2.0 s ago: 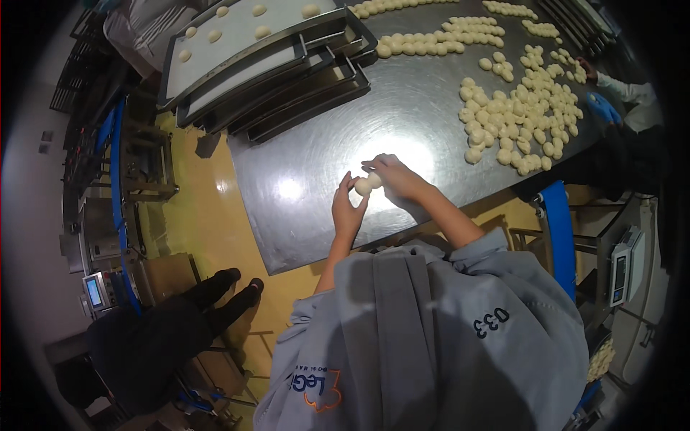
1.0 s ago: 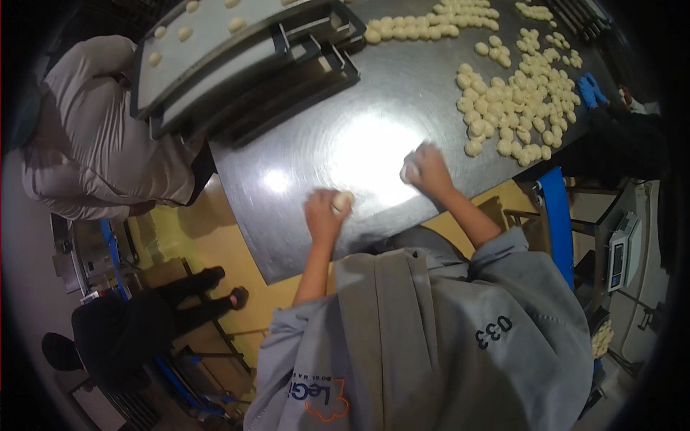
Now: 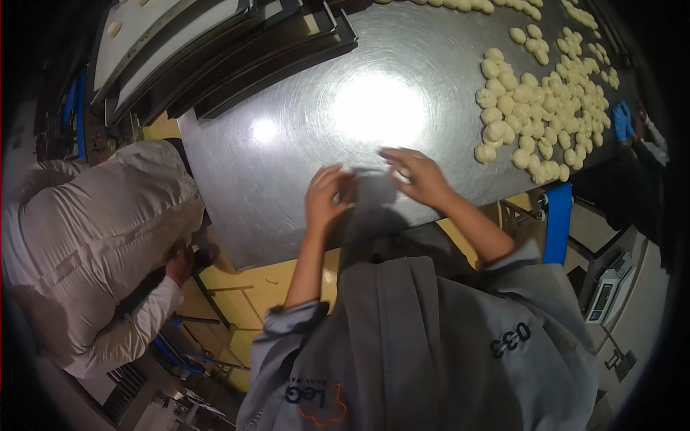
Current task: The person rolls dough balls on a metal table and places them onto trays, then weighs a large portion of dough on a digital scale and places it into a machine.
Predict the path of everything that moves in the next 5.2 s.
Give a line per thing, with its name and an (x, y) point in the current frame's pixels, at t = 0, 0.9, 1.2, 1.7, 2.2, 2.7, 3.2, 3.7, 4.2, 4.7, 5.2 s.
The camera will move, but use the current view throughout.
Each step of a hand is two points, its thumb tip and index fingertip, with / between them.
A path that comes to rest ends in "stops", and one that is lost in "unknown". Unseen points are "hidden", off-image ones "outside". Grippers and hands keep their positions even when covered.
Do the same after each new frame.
pale dough ball: (337, 196) (327, 174) (332, 175) (336, 167) (386, 136) (445, 104) outside outside hidden hidden hidden
pale dough ball: (404, 136) (413, 141) (411, 143) (350, 160) (401, 136) (458, 111) outside hidden hidden hidden hidden
pale dough ball: hidden hidden hidden hidden hidden hidden hidden hidden hidden (380, 119) (385, 144)
left hand: (343, 183)/(342, 178) (342, 166)/(336, 157) (347, 184)/(312, 154) (343, 177)/(318, 151) (319, 185)/(305, 160) (349, 166)/(330, 135) (420, 99)/(387, 72) (420, 103)/(391, 76) (425, 95)/(397, 71) (352, 118)/(358, 99) (346, 185)/(326, 165)
right hand: (395, 169)/(391, 149) (399, 145)/(402, 141) (407, 150)/(409, 129) (352, 172)/(339, 149) (321, 170)/(317, 143) (439, 119)/(442, 97) outside outside (482, 84)/(478, 68) (387, 132)/(380, 80) (363, 188)/(343, 145)

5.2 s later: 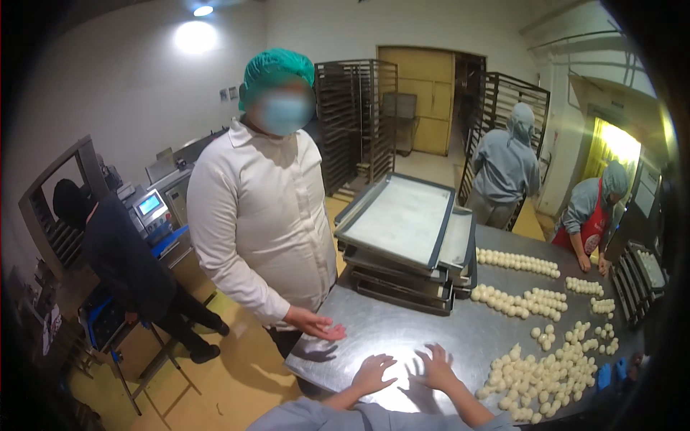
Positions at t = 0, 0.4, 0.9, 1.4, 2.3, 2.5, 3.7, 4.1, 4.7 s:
pale dough ball: (441, 356) (437, 365) (431, 377) (431, 377) (433, 364) hidden hidden (424, 387) (442, 383)
left hand: (393, 380)/(393, 363) (391, 376)/(392, 364) (383, 375)/(383, 367) (380, 381)/(382, 374) (394, 366)/(393, 360) (400, 383)/(399, 382) (393, 379)/(394, 377) (395, 383)/(396, 380) (393, 364)/(393, 360)
right hand: (408, 381)/(416, 354) (310, 349)/(319, 314) (361, 357)/(359, 344) (372, 378)/(368, 361) (430, 370)/(433, 363) (426, 388)/(428, 382) (417, 386)/(422, 378) (416, 388)/(419, 383) (431, 382)/(438, 376)

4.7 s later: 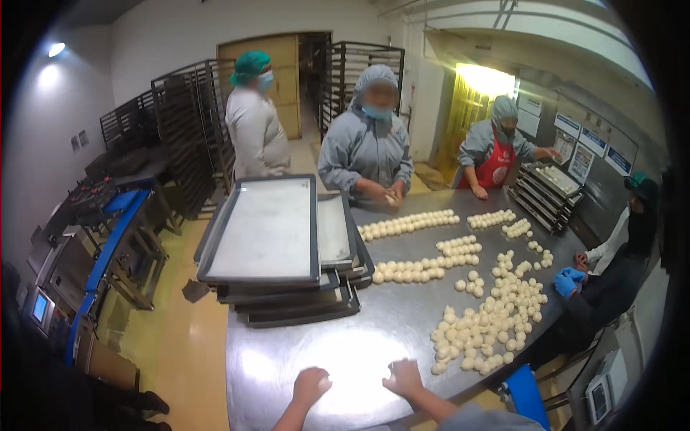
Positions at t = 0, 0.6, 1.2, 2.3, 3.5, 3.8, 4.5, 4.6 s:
pale dough ball: hidden (349, 380) (338, 382) (359, 352) hidden hidden hidden hidden
pale dough ball: (394, 378) (368, 375) (389, 381) (370, 352) hidden hidden hidden hidden
left hand: (333, 382)/(331, 378) (356, 380)/(356, 376) (345, 389)/(339, 372) (326, 389)/(316, 373) (330, 387)/(323, 374) (333, 387)/(329, 375) (330, 382)/(328, 372) (327, 382)/(322, 373)
right hand: (382, 381)/(385, 372) (368, 377)/(373, 363) (384, 387)/(384, 373) (359, 360)/(361, 346) (435, 328)/(438, 321) (447, 317)/(448, 315) (443, 313)/(449, 305) (441, 311)/(447, 303)

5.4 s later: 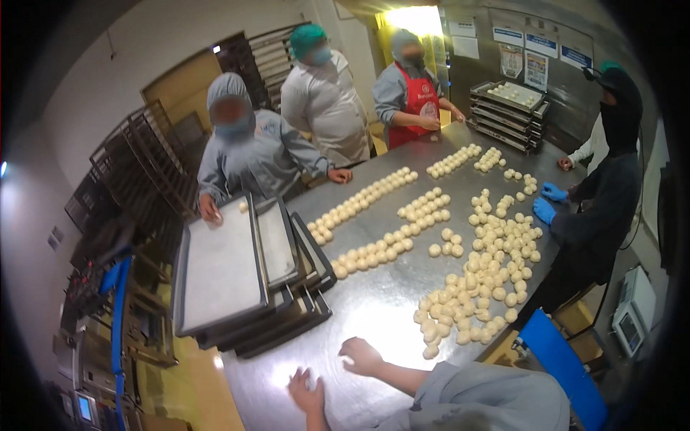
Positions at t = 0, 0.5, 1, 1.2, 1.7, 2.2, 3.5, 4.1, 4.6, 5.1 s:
pale dough ball: (348, 361) (341, 400) (325, 383) (319, 375) (336, 400) (310, 404) (327, 393) (321, 397) (340, 234) hidden
pale dough ball: hidden hidden hidden (360, 355) (361, 387) (390, 376) (379, 369) (359, 288) (345, 236) hidden
left hand: (321, 387)/(311, 383) (347, 397)/(343, 394) (333, 404)/(332, 400) (329, 382)/(325, 378) (334, 395)/(334, 391) (319, 398)/(315, 394) (331, 402)/(319, 380) (305, 402)/(288, 385) (306, 403)/(295, 389) (306, 409)/(297, 395)
right hand: (347, 368)/(345, 360) (353, 387)/(354, 382) (376, 376)/(378, 372) (358, 361)/(361, 358) (358, 385)/(360, 381) (379, 378)/(381, 374) (377, 380)/(374, 364) (327, 405)/(320, 389) (341, 243)/(340, 228) (366, 253)/(365, 233)

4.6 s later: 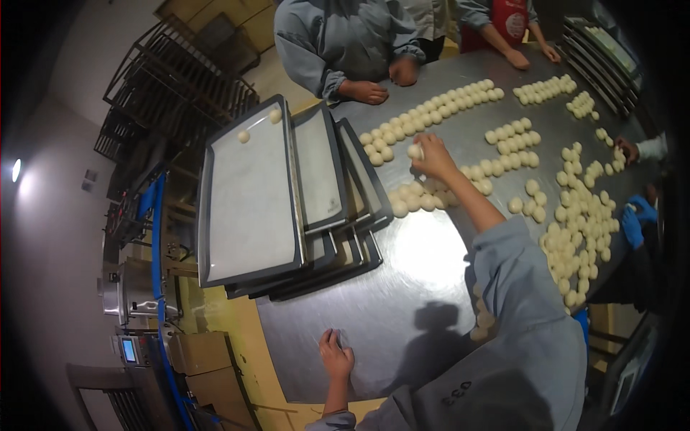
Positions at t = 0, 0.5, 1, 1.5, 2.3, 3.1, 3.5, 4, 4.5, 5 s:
pale dough ball: (515, 205) (515, 205) (511, 188) (352, 357) (346, 337) (353, 327) (357, 323) (377, 342) (352, 346) (353, 324)
pale dough ball: (529, 207) (529, 207) (489, 275) (437, 337) (428, 323) (416, 313) (412, 326) (408, 342) (443, 329) (440, 314)
left hand: (343, 347)/(335, 331) (341, 353)/(335, 336) (344, 334)/(334, 323) (356, 351)/(345, 335) (359, 332)/(356, 325) (367, 326)/(364, 320) (370, 327)/(365, 323) (379, 336)/(379, 331) (362, 342)/(362, 338) (363, 324)/(360, 319)
right hand: (415, 164)/(416, 144) (444, 181)/(447, 156) (504, 196)/(503, 190) (426, 334)/(435, 320) (422, 317)/(424, 312) (412, 316)/(416, 311) (416, 317)/(417, 313) (408, 335)/(412, 330) (438, 322)/(438, 311) (434, 309)/(437, 304)

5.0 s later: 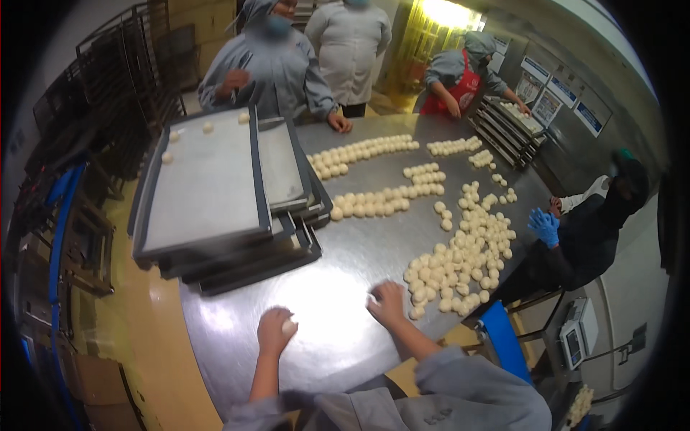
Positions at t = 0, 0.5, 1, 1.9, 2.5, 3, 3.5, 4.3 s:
pale dough ball: (288, 326) (306, 326) (302, 333) (362, 230) hidden hidden hidden hidden
pale dough ball: (375, 305) (358, 310) (345, 306) (366, 234) hidden hidden hidden hidden
pale dough ball: (440, 207) (440, 207) (440, 207) (440, 207) (440, 207) (430, 204) (306, 357) hidden
pale dough ball: (446, 214) (446, 214) (446, 214) (446, 214) (446, 214) (431, 212) (388, 322) hidden
left hand: (298, 326)/(295, 320) (317, 327)/(313, 316) (308, 339)/(293, 319) (278, 342)/(262, 327) (274, 354)/(260, 341) (267, 339)/(253, 329) (312, 347)/(303, 336) (297, 369)/(292, 363)
right hand: (367, 304)/(369, 298) (354, 312)/(353, 304) (344, 320)/(339, 303) (356, 241)/(356, 224) (357, 191)/(359, 171) (429, 210)/(427, 200) (384, 323)/(374, 310) (368, 336)/(369, 331)

